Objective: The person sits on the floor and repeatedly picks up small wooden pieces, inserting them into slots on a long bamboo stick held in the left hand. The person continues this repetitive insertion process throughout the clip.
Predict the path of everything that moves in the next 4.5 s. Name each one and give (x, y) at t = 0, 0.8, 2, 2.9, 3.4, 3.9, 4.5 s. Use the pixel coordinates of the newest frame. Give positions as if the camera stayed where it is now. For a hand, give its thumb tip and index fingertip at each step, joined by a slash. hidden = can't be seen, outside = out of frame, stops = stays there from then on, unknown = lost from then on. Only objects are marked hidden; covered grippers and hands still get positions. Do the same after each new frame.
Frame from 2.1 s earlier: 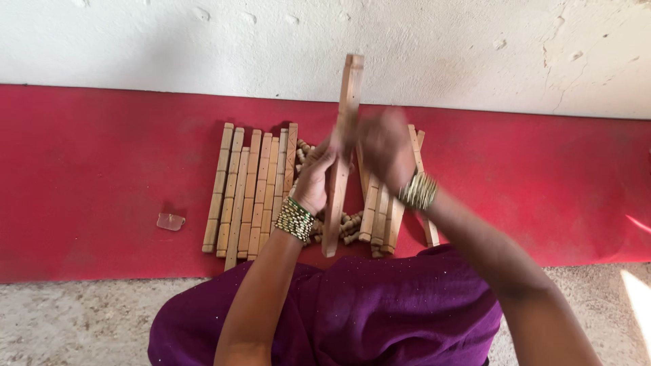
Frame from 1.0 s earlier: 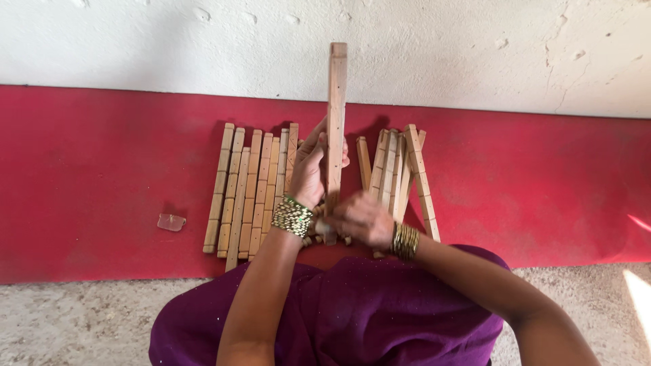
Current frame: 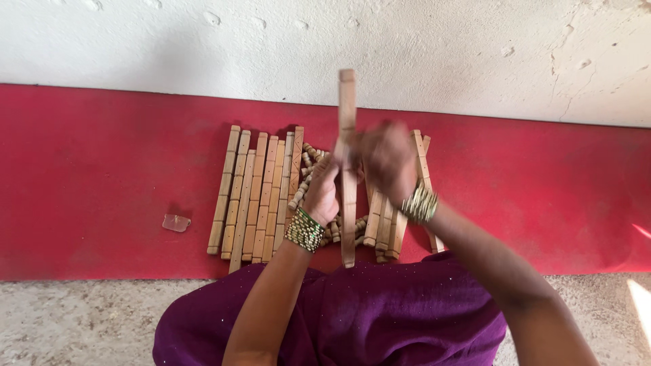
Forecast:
grooved square wooden stick: (348, 168) (335, 177) (325, 129) (347, 163) (326, 171) (383, 201) (385, 201)
small folded piece of sandpaper: (346, 148) (338, 220) (333, 214) (351, 105) (336, 203) (420, 139) (403, 143)
left hand: (336, 156)/(353, 147) (324, 156)/(336, 141) (312, 127)/(323, 114) (338, 153)/(351, 140) (316, 146)/(325, 149) (378, 180)/(373, 184) (229, 205)/(216, 197)
right hand: (352, 146)/(364, 130) (344, 198)/(337, 205) (336, 203)/(330, 202) (365, 101)/(356, 103) (355, 190)/(347, 194) (433, 138)/(430, 139) (415, 141)/(411, 139)

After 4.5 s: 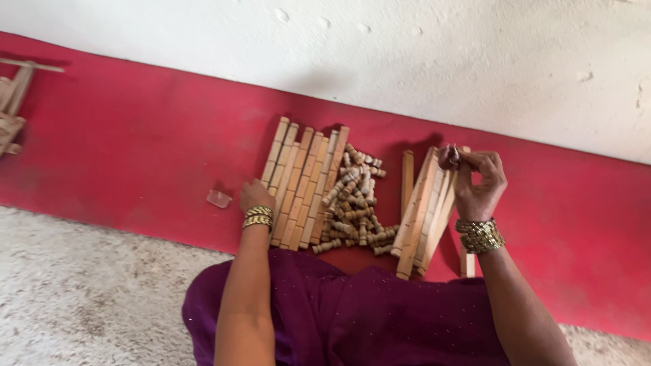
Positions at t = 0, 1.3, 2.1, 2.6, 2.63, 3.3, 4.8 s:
grooved square wooden stick: (267, 175) (389, 155) (400, 117) (393, 126) (392, 126) (399, 141) (385, 141)
small folded piece of sandpaper: (450, 158) (364, 192) (374, 177) (364, 199) (362, 206) (365, 207) (379, 158)
left hand: (268, 192)/(258, 182) (371, 195)/(384, 184) (368, 163)/(391, 154) (372, 173)/(387, 160) (372, 173)/(386, 158) (373, 184)/(387, 170) (367, 173)/(379, 174)
right hand: (464, 158)/(459, 155) (372, 183)/(364, 184) (389, 160)/(377, 169) (371, 177)/(376, 190) (365, 186)/(369, 198) (368, 190)/(370, 198) (389, 149)/(388, 155)

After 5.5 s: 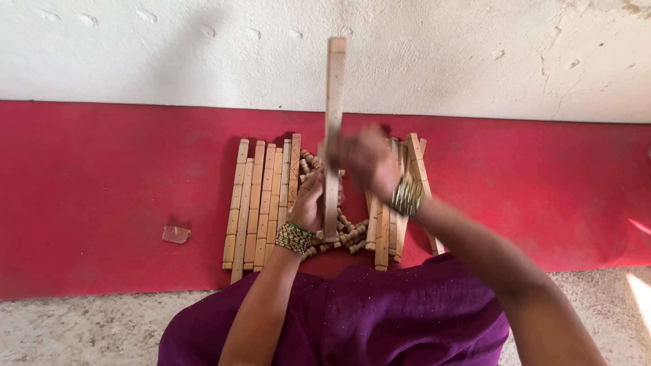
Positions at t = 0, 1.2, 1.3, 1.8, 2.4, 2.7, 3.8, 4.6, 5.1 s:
grooved square wooden stick: (333, 140) (342, 149) (341, 146) (338, 148) (336, 136) (334, 138) (335, 146) (345, 149) (343, 155)
small folded piece of sandpaper: (329, 153) (331, 213) (334, 196) (333, 176) (335, 161) (333, 198) (331, 199) (334, 225) (340, 169)
left hand: (324, 176)/(336, 167) (327, 174)/(341, 168) (326, 173)/(341, 169) (328, 177)/(342, 182) (332, 173)/(345, 163) stops
right hand: (343, 154)/(336, 160) (335, 193)/(327, 199) (336, 188)/(327, 187) (340, 167)/(338, 170) (350, 154)/(350, 161) (343, 177)/(343, 180) (346, 190)/(352, 191) (336, 206)/(334, 205) (343, 163)/(344, 169)

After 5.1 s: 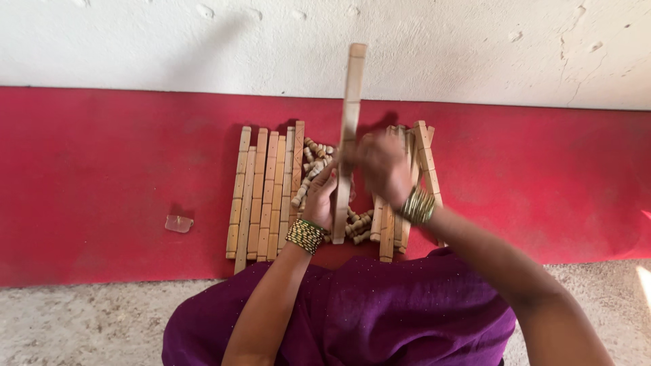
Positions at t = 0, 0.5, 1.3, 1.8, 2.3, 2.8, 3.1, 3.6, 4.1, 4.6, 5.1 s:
grooved square wooden stick: (348, 143) (346, 142) (343, 132) (344, 150) (350, 157) (343, 149) (347, 159) (349, 165) (342, 157) (331, 151) (340, 158)
small folded piece of sandpaper: (345, 158) (348, 105) (337, 202) (341, 134) (355, 96) (339, 167) (345, 154) (346, 105) (339, 163) (334, 229) (337, 164)
left hand: (338, 170)/(348, 156) (333, 162)/(349, 149) (338, 154)/(346, 143) (337, 170)/(345, 158) (341, 175)/(351, 163) (336, 173)/(342, 169) (341, 177)/(349, 166) (339, 180)/(348, 166) (336, 175)/(345, 166) (327, 172)/(337, 155) (332, 175)/(342, 165)
right hand: (348, 151)/(349, 158) (355, 107)/(356, 109) (340, 190)/(337, 190) (350, 138)/(347, 137) (363, 100)/(362, 100) (343, 164)/(338, 158) (344, 149)/(348, 156) (357, 108)/(352, 108) (354, 141)/(361, 147) (339, 221)/(335, 224) (354, 142)/(360, 150)

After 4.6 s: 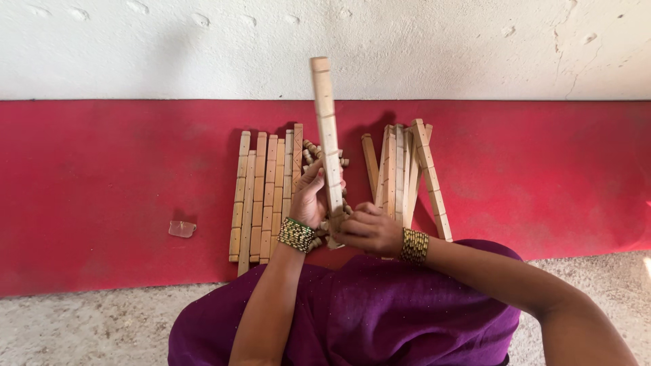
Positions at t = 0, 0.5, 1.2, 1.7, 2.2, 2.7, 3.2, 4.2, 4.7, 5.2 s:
grooved square wooden stick: (330, 153) (338, 158) (326, 152) (348, 164) (330, 152) (332, 158) (340, 163) (333, 147) (334, 145) (343, 148)
small folded piece of sandpaper: (335, 230) (336, 165) (330, 218) (355, 84) (331, 213) (329, 208) (335, 136) (331, 185) (335, 222) (339, 150)
left hand: (326, 173)/(335, 156) (331, 176)/(340, 166) (321, 164)/(329, 149) (337, 175)/(349, 168) (323, 168)/(331, 155) (329, 172)/(340, 161) (329, 175)/(342, 164) (327, 160)/(336, 148) (329, 155)/(337, 139) (336, 160)/(346, 153)
right hand: (340, 221)/(336, 225) (352, 142)/(359, 150) (343, 213)/(333, 212) (360, 81)/(360, 86) (334, 203)/(335, 207) (330, 194)/(320, 194) (336, 137)/(333, 133) (334, 173)/(328, 174) (337, 198)/(329, 208) (346, 133)/(347, 141)

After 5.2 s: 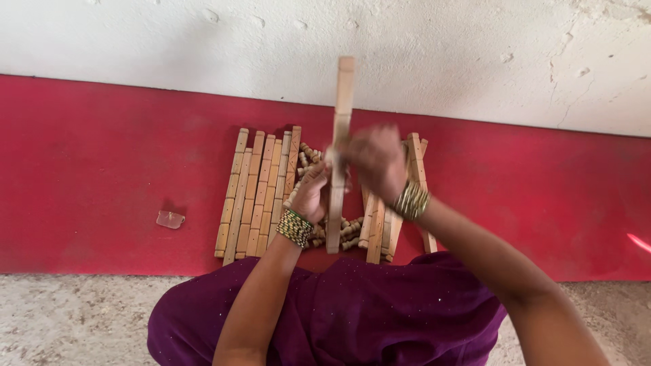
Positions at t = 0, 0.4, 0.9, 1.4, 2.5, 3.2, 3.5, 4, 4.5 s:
grooved square wooden stick: (339, 155) (339, 160) (328, 156) (321, 163) (330, 174) (331, 169) (335, 175) (339, 184) (326, 177)
small folded piece of sandpaper: (335, 156) (338, 159) (330, 204) (320, 237) (327, 195) (329, 169) (327, 167) (335, 103) (332, 213)
left hand: (331, 166)/(342, 160) (331, 170)/(343, 166) (322, 171)/(332, 163) (317, 177)/(327, 166) (324, 171)/(335, 165) (325, 176)/(333, 166) (329, 179)/(337, 175) (331, 185)/(343, 175) (319, 174)/(329, 159)
right hand: (344, 140)/(344, 148) (350, 151)/(350, 156) (334, 184)/(340, 193) (323, 217)/(322, 218) (337, 177)/(330, 181) (343, 150)/(344, 149) (335, 157)/(340, 154) (330, 108)/(333, 107) (344, 208)/(335, 211)

